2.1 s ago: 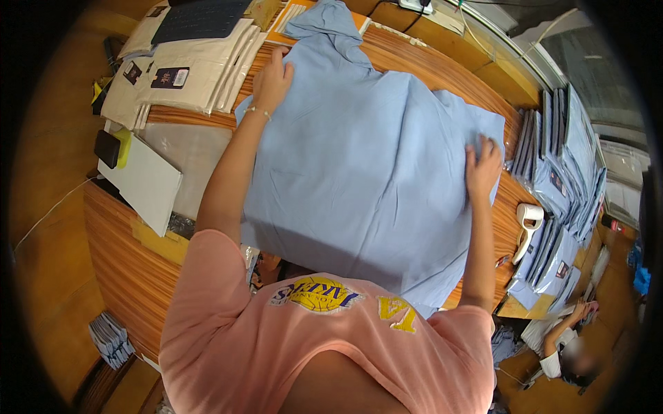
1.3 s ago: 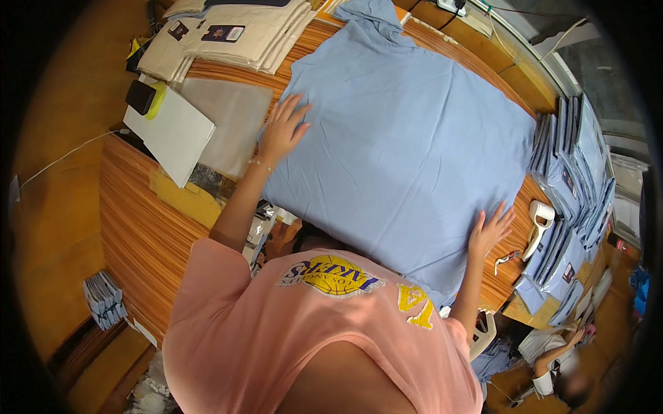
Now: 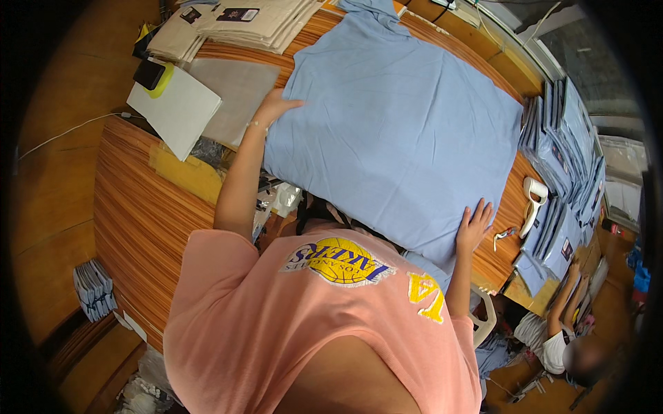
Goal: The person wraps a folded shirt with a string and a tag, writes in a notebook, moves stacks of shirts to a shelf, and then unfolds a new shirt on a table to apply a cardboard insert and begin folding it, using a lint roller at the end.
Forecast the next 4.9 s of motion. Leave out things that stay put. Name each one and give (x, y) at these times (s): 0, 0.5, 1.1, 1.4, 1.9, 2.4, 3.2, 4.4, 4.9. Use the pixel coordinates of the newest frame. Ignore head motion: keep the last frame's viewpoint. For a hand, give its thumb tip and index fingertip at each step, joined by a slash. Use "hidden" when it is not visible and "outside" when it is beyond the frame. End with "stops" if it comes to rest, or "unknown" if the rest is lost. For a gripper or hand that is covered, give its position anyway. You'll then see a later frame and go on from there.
light blue T-shirt: (394, 135) (401, 136) (400, 129) (389, 135) (390, 125) (386, 127) (367, 140) (68, 135) (68, 135)
white fan cord with switch: (123, 115) (123, 115) (123, 115) (123, 115) (123, 115) (123, 115) (123, 115) (116, 119) (136, 109)
left hand: (298, 104)/(294, 96) (327, 46)/(328, 34) (322, 104)/(307, 77) (258, 201)/(235, 190) (210, 219)/(193, 222) (210, 222)/(193, 225) (212, 221)/(196, 224) (154, 212)/(142, 217) (156, 216)/(144, 221)
right hand: (468, 209)/(484, 200) (491, 169)/(505, 162) (465, 193)/(486, 181) (437, 181)/(453, 161) (416, 158)/(422, 137) (421, 154)/(427, 134) (391, 145)/(399, 119) (121, 116)/(123, 107) (141, 114)/(143, 114)

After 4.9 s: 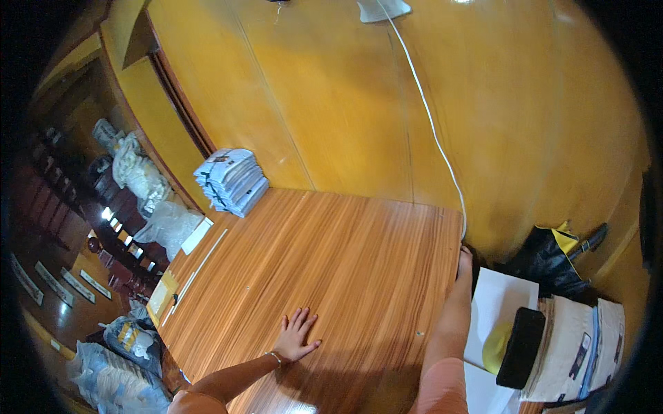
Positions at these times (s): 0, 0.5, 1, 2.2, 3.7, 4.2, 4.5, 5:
small electric fan: (347, 3) (347, 3) (347, 3) outside (302, 46) stops
right hand: (454, 245)/(454, 245) (455, 245)/(461, 248) (454, 251)/(473, 248) (388, 332)/(403, 317) (391, 321)/(402, 310) (466, 257)/(469, 253) (452, 252)/(453, 251) (460, 248)/(469, 245)

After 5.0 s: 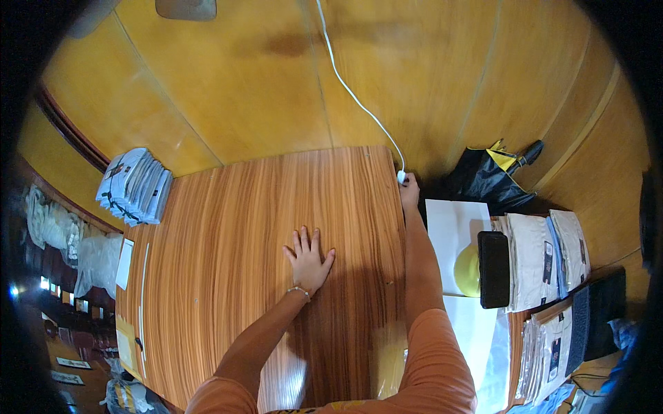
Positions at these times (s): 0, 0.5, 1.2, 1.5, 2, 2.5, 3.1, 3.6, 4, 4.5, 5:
left hand: (332, 251)/(314, 230) (335, 244)/(316, 224) (309, 390)/(307, 371) (306, 395)/(306, 378) outside outside outside outside outside outside/(536, 402) outside
right hand: (395, 181)/(404, 176) (369, 291)/(389, 266) outside outside outside outside outside outside outside outside outside

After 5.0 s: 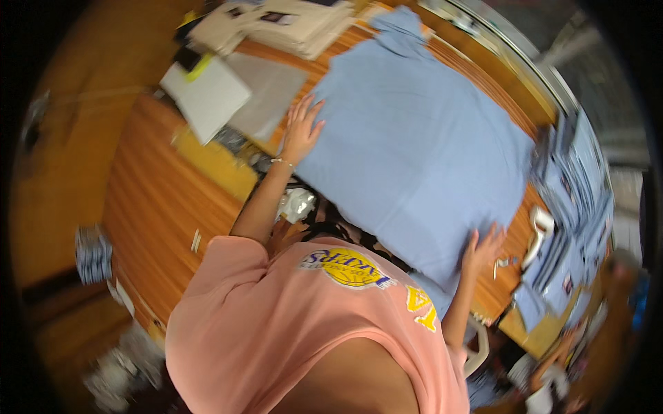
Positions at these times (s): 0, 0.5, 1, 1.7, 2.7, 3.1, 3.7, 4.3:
light blue T-shirt: (414, 155) (405, 146) (405, 146) (405, 146) (410, 146) (410, 150) (423, 147) (424, 150)
cardboard insert sheet: (209, 98) (215, 89) (210, 92) (400, 160) stops
small thread snips: (506, 262) (506, 262) (506, 262) (506, 262) (511, 250) (520, 261) (343, 75) (338, 72)
left hand: (322, 121)/(319, 98) (225, 121)/(230, 108) (226, 119)/(226, 112) (324, 95)/(329, 84) (314, 63)/(314, 64) (335, 61)/(334, 63) (331, 66)/(329, 67) (330, 69)/(329, 70)
right hand: (477, 231)/(497, 223) (472, 218)/(480, 202) (434, 209)/(434, 195) (439, 189)/(446, 179) (510, 243)/(515, 245) (518, 252)/(524, 254) (344, 82)/(354, 78) (339, 77)/(349, 74)

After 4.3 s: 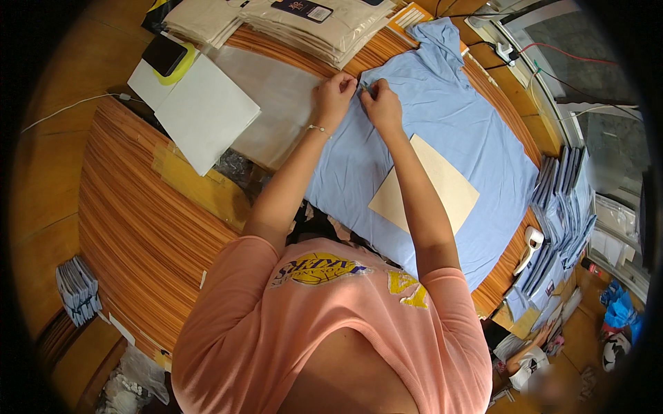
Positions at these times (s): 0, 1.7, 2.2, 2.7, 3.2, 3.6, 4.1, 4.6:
light blue T-shirt: (435, 166) (415, 157) (415, 157) (415, 157) (415, 156) (425, 162) (435, 172) (431, 168)
small thread snips: (366, 88) (512, 267) stops
left hand: (354, 82)/(351, 82) (354, 139)/(359, 119) (362, 154)/(368, 135) (342, 146)/(341, 123) (330, 146)/(332, 124) (331, 145)/(334, 123) (333, 145)/(335, 123) (411, 83)/(418, 68)
right hand: (364, 92)/(374, 89) (453, 234)/(458, 222) (456, 218)/(450, 207) (506, 209)/(509, 204) (519, 192)/(519, 193) (520, 197)/(521, 202) (545, 364)/(549, 367) (517, 176)/(520, 170)

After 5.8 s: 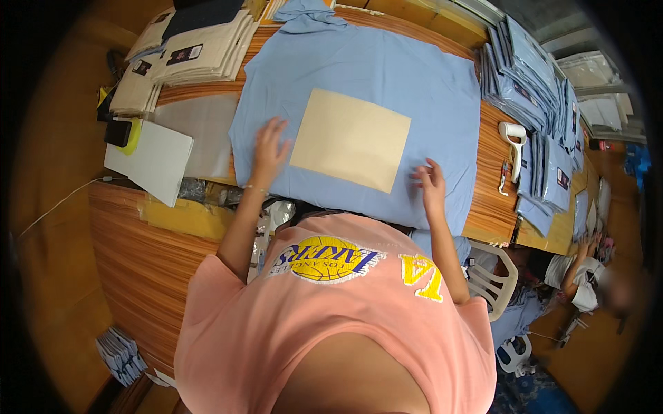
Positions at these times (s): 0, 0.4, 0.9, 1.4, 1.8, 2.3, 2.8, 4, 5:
light blue T-shirt: (357, 124) (357, 124) (357, 124) (357, 124) (357, 124) (357, 124) (357, 124) (371, 100) (376, 108)
cardboard insert sheet: (351, 140) (351, 142) (291, 108) (279, 114) (278, 115) (278, 115) (269, 97) stops
left hand: (283, 141)/(276, 119) (289, 141)/(281, 119) (257, 142)/(239, 121) (281, 147)/(269, 126) (276, 150)/(265, 129) (275, 149)/(265, 129) (286, 199)/(294, 201) (328, 101)/(329, 79) (335, 109)/(334, 98)
right hand: (423, 171)/(431, 161) (399, 148)/(400, 140) (336, 108)/(338, 101) (331, 113)/(340, 94) (329, 116)/(335, 98) (328, 116)/(335, 97) (412, 241)/(413, 235) (472, 150)/(471, 140) (444, 160)/(460, 148)

